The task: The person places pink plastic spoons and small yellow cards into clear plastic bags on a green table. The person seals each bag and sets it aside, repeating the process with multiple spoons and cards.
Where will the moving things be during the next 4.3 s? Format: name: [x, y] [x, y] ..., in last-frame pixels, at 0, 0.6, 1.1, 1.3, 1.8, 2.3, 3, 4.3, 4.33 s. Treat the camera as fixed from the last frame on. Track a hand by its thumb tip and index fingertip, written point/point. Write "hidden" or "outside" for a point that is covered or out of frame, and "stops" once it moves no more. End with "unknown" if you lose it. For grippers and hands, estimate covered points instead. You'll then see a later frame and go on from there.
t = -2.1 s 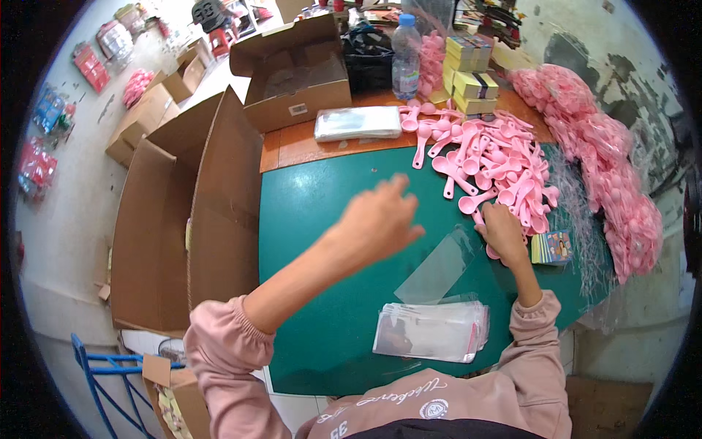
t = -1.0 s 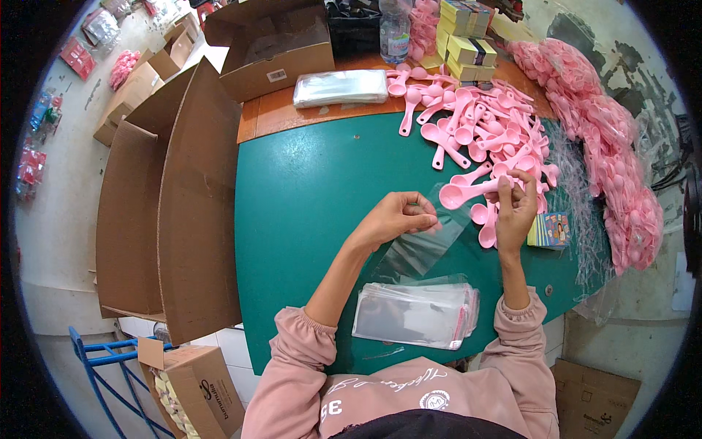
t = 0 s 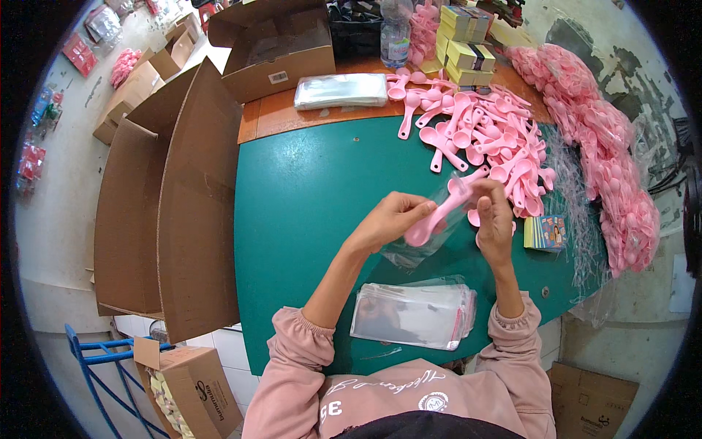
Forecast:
clear plastic bag: [426, 233] [417, 232] [415, 236] [416, 236] [415, 235] [420, 237] [423, 251] [396, 213] [396, 213]
pink plastic spoon: [437, 217] [401, 238] [402, 247] [402, 247] [402, 246] [402, 248] [407, 256] [409, 221] [409, 221]
yellow-backed picture card: [551, 232] [554, 229] [480, 218] [497, 198] [480, 212] [462, 229] [442, 244] [396, 194] [396, 194]
left hand: [434, 206]/[439, 218] [424, 195]/[434, 210] [432, 209]/[436, 223] [432, 207]/[438, 222] [432, 210]/[436, 222] [433, 215]/[432, 223] [431, 232]/[424, 217] [383, 239]/[372, 215] [383, 240]/[373, 215]
right hand: [486, 195]/[473, 186] [562, 226]/[569, 230] [503, 215]/[509, 207] [512, 205]/[519, 199] [501, 212]/[507, 205] [482, 225]/[488, 220] [449, 247]/[445, 235] [400, 266]/[400, 250] [399, 266]/[400, 251]

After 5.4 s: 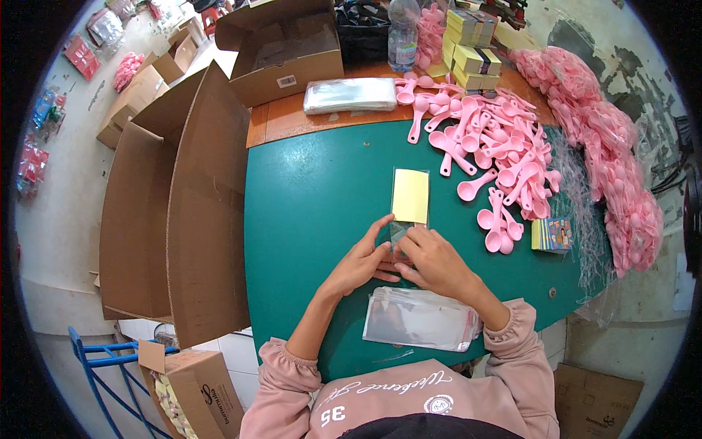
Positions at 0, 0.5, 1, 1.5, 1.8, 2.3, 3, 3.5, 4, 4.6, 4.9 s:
clear plastic bag: [409, 213] [407, 213] [405, 213] [417, 218] [414, 211] [412, 213] [339, 178] stops
pink plastic spoon: hidden [416, 229] [414, 229] [428, 230] [429, 236] [428, 238] [358, 193] stops
yellow-backed picture card: [410, 195] [411, 197] [405, 198] [414, 199] [414, 205] [412, 207] [336, 172] stops
clear plastic bag: hidden hidden hidden hidden hidden hidden [442, 316] [447, 273] [428, 253] [419, 258] [429, 247]
pink plastic spoon: [476, 184] [476, 184] [476, 184] [476, 184] [476, 184] [476, 184] [494, 194] [479, 196] [480, 213] [478, 210] [473, 210]
left hand: [388, 243]/[391, 218] [391, 244]/[391, 215] [392, 242]/[404, 241] [400, 249]/[402, 232] [399, 245]/[397, 239] [396, 244]/[398, 226] [445, 306]/[447, 293] [438, 265]/[439, 254] [429, 223]/[421, 204] [431, 236]/[431, 223] [436, 240]/[433, 229]
right hand: [401, 266]/[403, 255] [414, 264]/[417, 258] [538, 189]/[539, 167] [437, 246]/[437, 239] [435, 235]/[438, 234] [436, 235]/[435, 222] [492, 193]/[488, 183] [488, 209]/[480, 191] [499, 201]/[509, 187] [493, 200]/[510, 188] [500, 199]/[508, 190]

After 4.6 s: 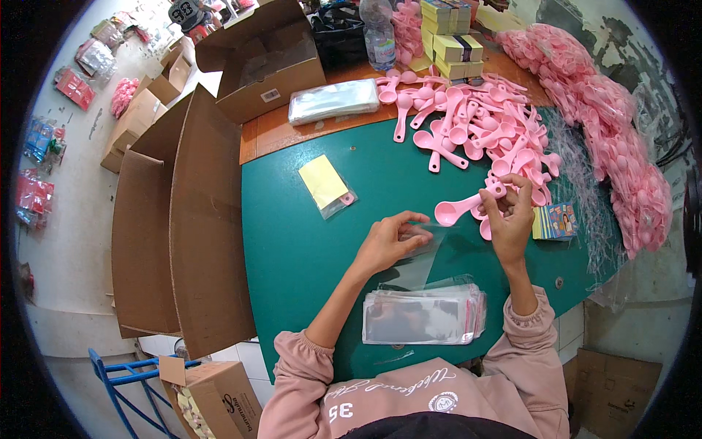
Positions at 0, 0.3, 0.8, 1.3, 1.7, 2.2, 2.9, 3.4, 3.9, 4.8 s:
clear plastic bag: [415, 258] [424, 246] [427, 252] [422, 257] [425, 259] [420, 245] [399, 229] [406, 244] [416, 268] [399, 193]
pink plastic spoon: [468, 204] [463, 205] [474, 206] [464, 216] [459, 227] [408, 261] [382, 248] [391, 256] [397, 277] [406, 206]
yellow-backed picture card: hidden hidden [561, 221] [561, 221] [561, 221] [561, 221] [566, 217] [453, 224] [443, 249] [398, 176]
left hand: [425, 235]/[425, 221] [429, 238]/[427, 227] [434, 246]/[433, 233] [433, 241]/[433, 225] [439, 239]/[442, 226] [429, 217]/[444, 224] [407, 209]/[419, 215] [417, 222]/[421, 231] [428, 252]/[429, 222] [397, 218]/[402, 207]
right hand: [484, 193]/[501, 178] [491, 190]/[499, 180] [498, 193]/[507, 182] [485, 195]/[494, 184] [477, 201]/[486, 189] [472, 238]/[449, 214] [580, 211]/[585, 210] [481, 213]/[485, 206] [443, 251]/[449, 241] [432, 230]/[428, 206]

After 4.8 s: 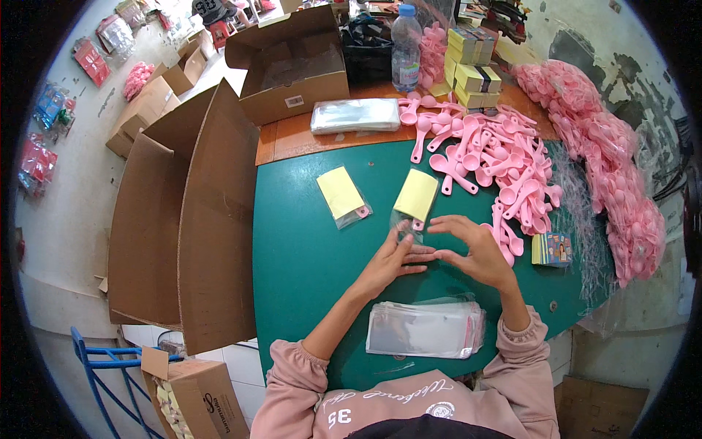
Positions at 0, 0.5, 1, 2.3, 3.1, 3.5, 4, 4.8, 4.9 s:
clear plastic bag: [412, 211] [420, 219] [418, 227] [421, 230] [415, 227] [347, 188] stops
pink plastic spoon: [418, 224] hidden hidden [437, 249] [435, 250] [371, 203] [371, 196] stops
yellow-backed picture card: [416, 194] [421, 201] [418, 214] [419, 220] [414, 222] [343, 183] stops
clear plastic bag: hidden hidden hidden hidden hidden [426, 328] [426, 326] [418, 273] [419, 272]
pink plastic spoon: hidden hidden hidden hidden hidden [497, 217] [494, 216] [465, 233] [464, 234]
left hand: [408, 235]/[412, 224] [395, 233]/[416, 256] [407, 249]/[415, 261] [415, 259]/[411, 254] [412, 258]/[404, 238] [363, 226]/[356, 202] [439, 305]/[438, 295] [426, 248]/[421, 232] [427, 250]/[423, 232]
right hand: [442, 249]/[440, 225] [419, 263]/[421, 252] [413, 278]/[418, 271] [442, 253]/[443, 250] [440, 243]/[438, 225] [492, 220]/[502, 203] [489, 222]/[494, 205] [487, 223]/[499, 209] [486, 224]/[497, 210]

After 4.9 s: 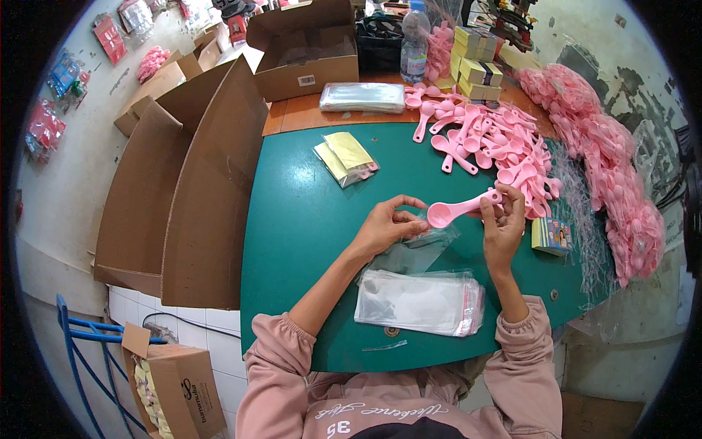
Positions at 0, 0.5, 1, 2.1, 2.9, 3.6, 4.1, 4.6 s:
clear plastic bag: [417, 244] [407, 251] [401, 248] [401, 238] [403, 225] stops
pink plastic spoon: [463, 207] [442, 226] [435, 234] [390, 251] [386, 244] stops
yellow-backed picture card: hidden [557, 234] [557, 234] [557, 234] [557, 234] [556, 236] [567, 234] [472, 181]
left hand: [426, 224]/[422, 209] [423, 222]/[426, 211] [416, 239]/[421, 238] [416, 223]/[425, 224] [401, 200]/[417, 207] [404, 202]/[422, 210] [405, 202]/[422, 211] [410, 206]/[421, 212]
right hand: [485, 198]/[496, 185] [462, 210]/[470, 198] [455, 224]/[470, 215] [439, 238]/[419, 220] [566, 205]/[568, 202] [573, 232]/[577, 239] [578, 228]/[589, 224] [500, 172]/[502, 166]

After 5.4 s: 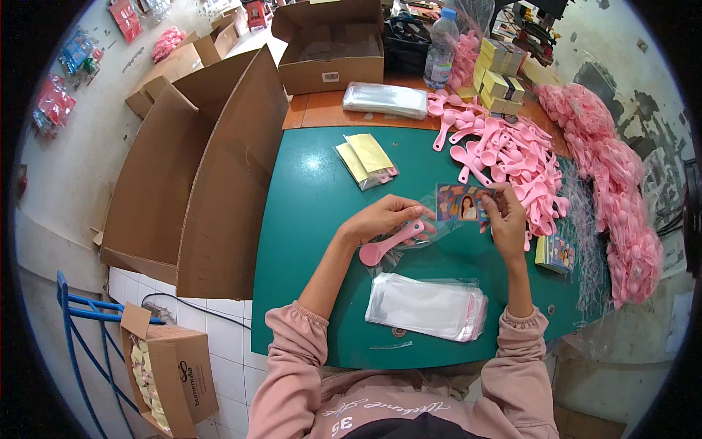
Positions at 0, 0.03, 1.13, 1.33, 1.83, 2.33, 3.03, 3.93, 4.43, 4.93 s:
clear plastic bag: [411, 235] [411, 234] [452, 209] [443, 205] [435, 210] [430, 210] [434, 209] [423, 202] [421, 203] [390, 177]
pink plastic spoon: [392, 241] [391, 240] [443, 212] hidden hidden hidden [443, 213] [433, 224] [431, 226] [397, 199]
yellow-backed picture card: [464, 203] [460, 208] [452, 203] [442, 188] [438, 193] [435, 194] [433, 189] [422, 197] [421, 198] [389, 172]
left hand: [422, 207]/[431, 219] [423, 207]/[431, 218] [413, 214]/[415, 193] [411, 215]/[408, 201] [412, 233]/[407, 201] [413, 224]/[404, 200] [412, 220]/[417, 211] [409, 218]/[402, 214] [406, 217]/[405, 200] [442, 290]/[447, 270]
right hand: [485, 197]/[485, 192] [482, 199]/[481, 195] [466, 211]/[467, 208] [448, 220]/[451, 201] [423, 254]/[428, 243] [430, 257]/[435, 250] [446, 223]/[447, 216] [441, 217]/[442, 218] [439, 220]/[437, 204] [516, 234]/[517, 221]

